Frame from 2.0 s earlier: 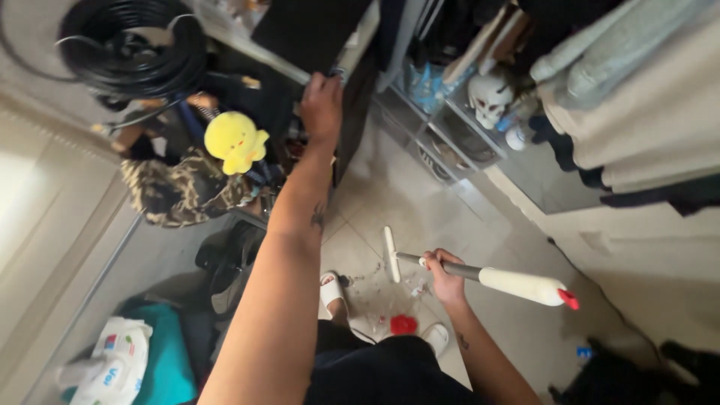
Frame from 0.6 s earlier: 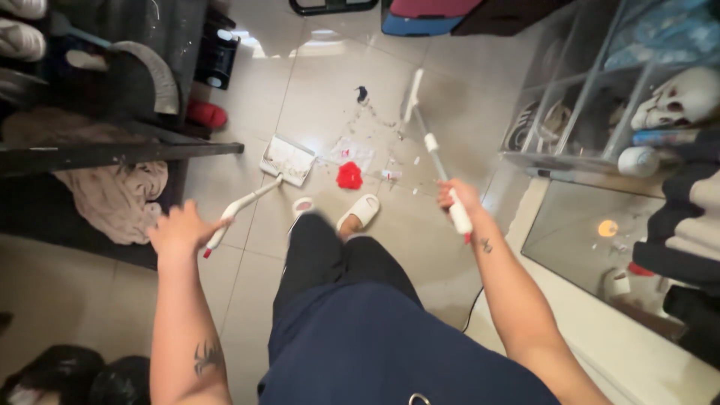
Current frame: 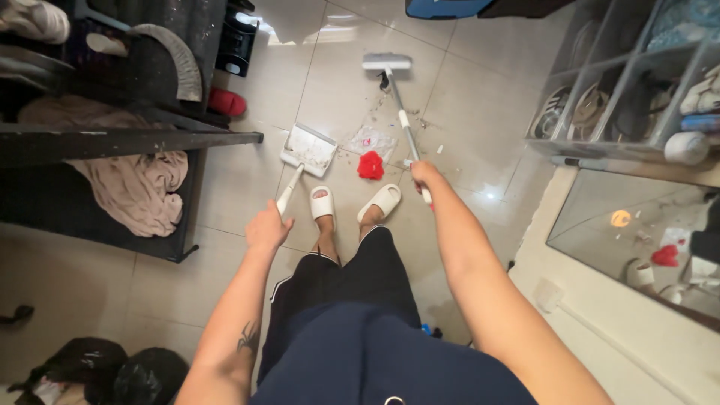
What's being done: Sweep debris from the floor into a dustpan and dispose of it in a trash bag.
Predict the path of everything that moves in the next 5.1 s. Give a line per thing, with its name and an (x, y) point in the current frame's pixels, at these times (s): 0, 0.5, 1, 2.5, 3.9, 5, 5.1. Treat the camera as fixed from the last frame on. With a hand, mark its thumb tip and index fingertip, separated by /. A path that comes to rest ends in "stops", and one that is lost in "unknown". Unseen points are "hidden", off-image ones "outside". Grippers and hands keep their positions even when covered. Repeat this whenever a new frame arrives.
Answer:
white and grey broom: (404, 119) (420, 195) (372, 173) (446, 167) (485, 230) (463, 224) (465, 223)
white long-handled dustpan: (306, 156) (310, 162) (293, 191) (343, 162) (409, 162) (507, 79) (511, 84)
clear plastic wrapper: (370, 142) (375, 149) (443, 173) (443, 173) (443, 173) (472, 193) (478, 198)
small black scrap: (384, 82) (384, 82) (384, 82) (384, 82) (460, 164) hidden hidden
left hand: (291, 220)/(271, 211) (271, 215)/(257, 215) (252, 237)/(239, 234) (284, 208)/(269, 202) (366, 178)/(345, 170) (490, 42)/(478, 22) (493, 51)/(482, 31)
right hand: (419, 180)/(420, 185) (442, 254)/(448, 258) (432, 208)/(421, 198) (458, 230)/(458, 219) (514, 295)/(514, 279) (435, 285)/(443, 277) (430, 283)/(438, 277)

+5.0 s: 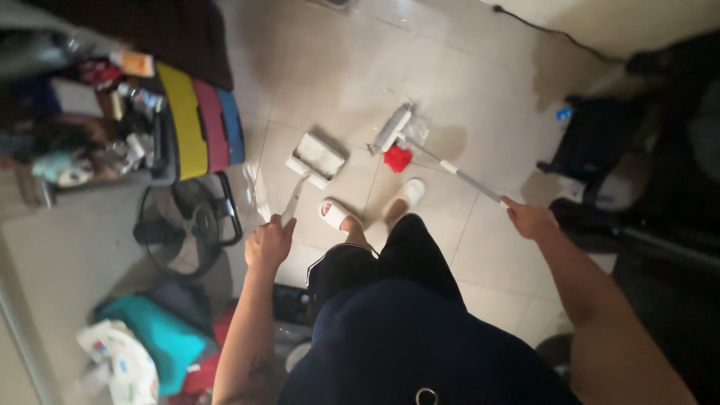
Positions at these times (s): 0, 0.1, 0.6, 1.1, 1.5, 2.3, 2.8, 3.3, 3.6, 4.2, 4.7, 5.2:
white and grey broom: (449, 166) (448, 168) (438, 77) (436, 171) (427, 196) (420, 193) (351, 204) (381, 209) (390, 184) (398, 228) (380, 234) (373, 220)
white long-handled dustpan: (314, 164) (318, 156) (343, 136) (344, 134) (342, 151) (365, 151) (361, 146) (354, 156) (355, 156) (347, 157) stops
crumpled red plastic: (397, 159) (397, 159) (397, 159) (397, 159) (397, 159) (397, 159) (382, 189) (385, 197) stops
clear plastic wrapper: (414, 130) (421, 130) (431, 126) (432, 126) (431, 146) (422, 159) (373, 178) (369, 183) (366, 183) (365, 187) (358, 181) (352, 185)
left hand: (294, 221)/(278, 227) (300, 214)/(284, 219) (326, 172)/(310, 173) (328, 152)/(311, 151) (313, 174)/(300, 165) (363, 172)/(353, 164) (358, 166)/(350, 156) (349, 168)/(340, 158) (343, 167)/(335, 159) (325, 170)/(318, 161) (325, 178)/(321, 164) (325, 181)/(322, 167)
right hand: (509, 212)/(502, 196) (506, 219)/(501, 204) (453, 129)/(454, 121) (461, 233)/(464, 218) (427, 263)/(432, 256) (400, 242)/(411, 236) (343, 271)/(354, 255) (384, 286)/(394, 268) (389, 253)/(401, 235) (408, 306)/(418, 285) (389, 306)/(397, 285) (389, 301)/(394, 275)

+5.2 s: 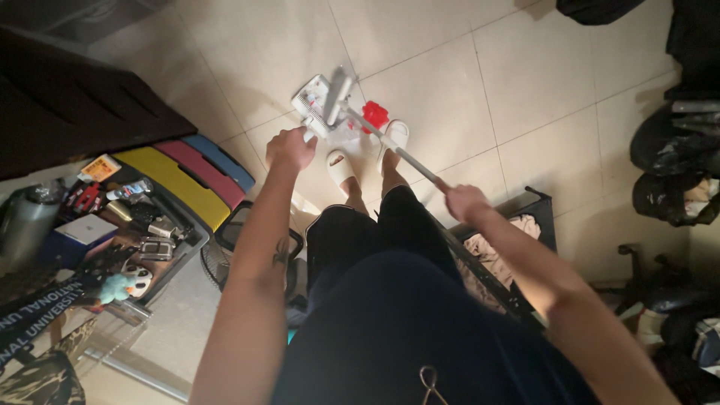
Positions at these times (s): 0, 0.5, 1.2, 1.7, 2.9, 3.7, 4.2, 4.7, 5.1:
white and grey broom: (387, 142) (394, 131) (433, 97) (402, 87) (395, 131) (487, 86) (460, 63) (441, 156) (452, 136)
white long-handled dustpan: (316, 106) (318, 108) (313, 111) (314, 114) (305, 175) (330, 134) (341, 92) (323, 60) (345, 57)
crumpled red plastic: (375, 116) (375, 116) (375, 116) (322, 95) (295, 157) (325, 114) (344, 66) (336, 34) (362, 34)
left hand: (316, 140)/(305, 129) (317, 136)/(307, 129) (316, 145)/(306, 135) (292, 190)/(278, 178) (322, 280)/(310, 279) (332, 246)/(318, 245) (310, 206)/(296, 203) (263, 154)/(258, 146) (268, 134)/(260, 124)
right hand: (452, 200)/(441, 176) (463, 192)/(453, 170) (475, 179)/(479, 154) (454, 145)/(452, 123) (478, 136)/(458, 126) (575, 92)/(562, 84) (493, 109)/(490, 102) (470, 223)/(472, 208) (467, 208)/(469, 200)

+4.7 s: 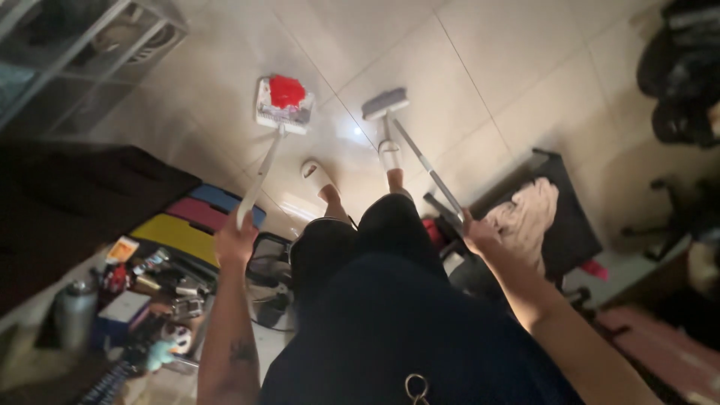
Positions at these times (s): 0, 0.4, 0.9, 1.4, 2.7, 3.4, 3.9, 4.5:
white and grey broom: (423, 162) (428, 142) (473, 40) (436, 109) outside outside outside (369, 103)
white long-handled dustpan: (282, 114) (304, 102) (335, 83) (348, 63) outside outside stops
crumpled red plastic: (286, 91) (310, 81) (345, 62) (362, 43) outside outside stops
left hand: (251, 215)/(245, 208) (252, 194)/(243, 186) (265, 186)/(251, 174) (271, 140)/(259, 126) outside outside outside outside
right hand: (467, 221)/(466, 205) (459, 208)/(460, 199) (468, 96)/(473, 92) (435, 173)/(442, 163) (402, 44)/(416, 33) (369, 47)/(379, 47) (384, 54)/(398, 47) (347, 168)/(358, 170)

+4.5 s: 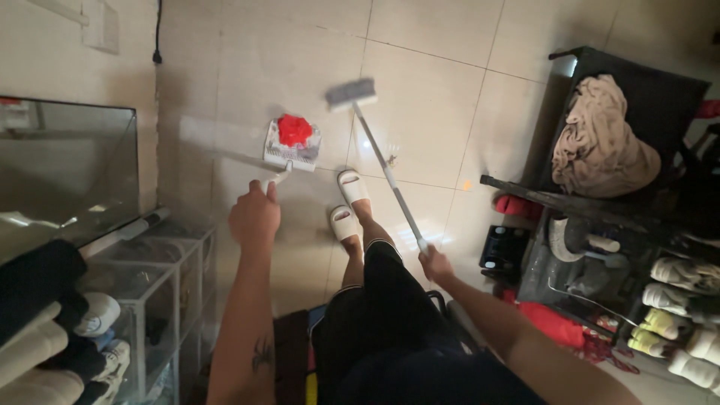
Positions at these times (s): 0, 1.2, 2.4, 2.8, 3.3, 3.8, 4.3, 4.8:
white and grey broom: (390, 179) (447, 209) (453, 238) (385, 261) (408, 260) (427, 258) (413, 273) (431, 263)
white long-handled dustpan: (290, 152) (315, 164) (404, 212) (399, 210) (370, 211) (357, 202) (344, 201) (344, 185)
crumpled red plastic: (294, 129) (317, 142) (419, 202) (399, 201) (374, 200) (365, 185) (336, 191) (348, 183)
left hand: (272, 185)/(258, 192) (282, 197)/(267, 201) (397, 229)/(386, 219) (393, 226)/(380, 221) (335, 242)/(323, 234) (305, 277)/(290, 278) (306, 276)/(292, 279) (291, 274)/(279, 276)
right hand: (419, 250)/(427, 240) (495, 280)/(492, 258) (446, 310)/(460, 290) (393, 336)/(403, 318) (428, 344)/(426, 320) (465, 349)/(468, 316) (471, 379)/(467, 335) (473, 367)/(473, 325)

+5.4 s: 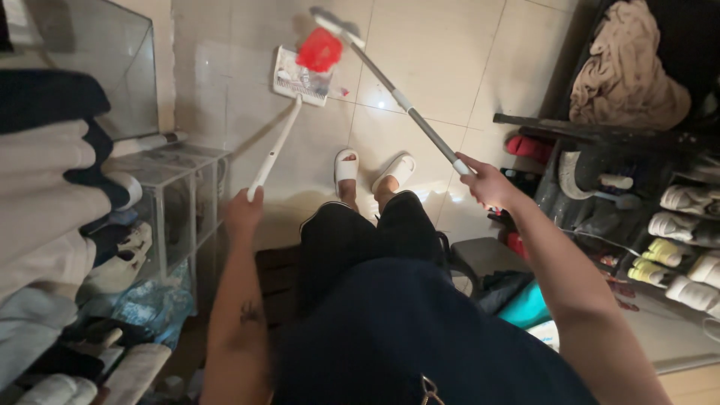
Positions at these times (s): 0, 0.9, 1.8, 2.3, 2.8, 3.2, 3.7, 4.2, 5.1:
white and grey broom: (402, 100) (383, 164) (363, 125) (361, 99) (460, 130) (416, 110) (496, 160) (525, 121) (438, 193)
white long-handled dustpan: (302, 81) (309, 73) (255, 41) (232, 56) (285, 81) (301, 87) (322, 76) (382, 65) (485, 17)
crumpled red plastic: (319, 51) (309, 68) (258, 36) (235, 57) (287, 79) (303, 87) (325, 76) (384, 65) (487, 19)
left hand: (260, 187)/(250, 192) (275, 166)/(272, 177) (236, 171)/(235, 180) (225, 190)/(222, 203) (251, 186)/(242, 195) (250, 195)/(240, 210) (264, 176)/(253, 186) (302, 149)/(288, 155) (380, 21)/(360, 17)
right hand: (462, 179)/(456, 155) (431, 248)/(432, 218) (421, 193)/(414, 166) (424, 129)/(405, 112) (525, 180)/(517, 159) (468, 162)/(464, 143) (550, 228)/(543, 196) (547, 189)/(552, 178) (412, 263)/(413, 263)

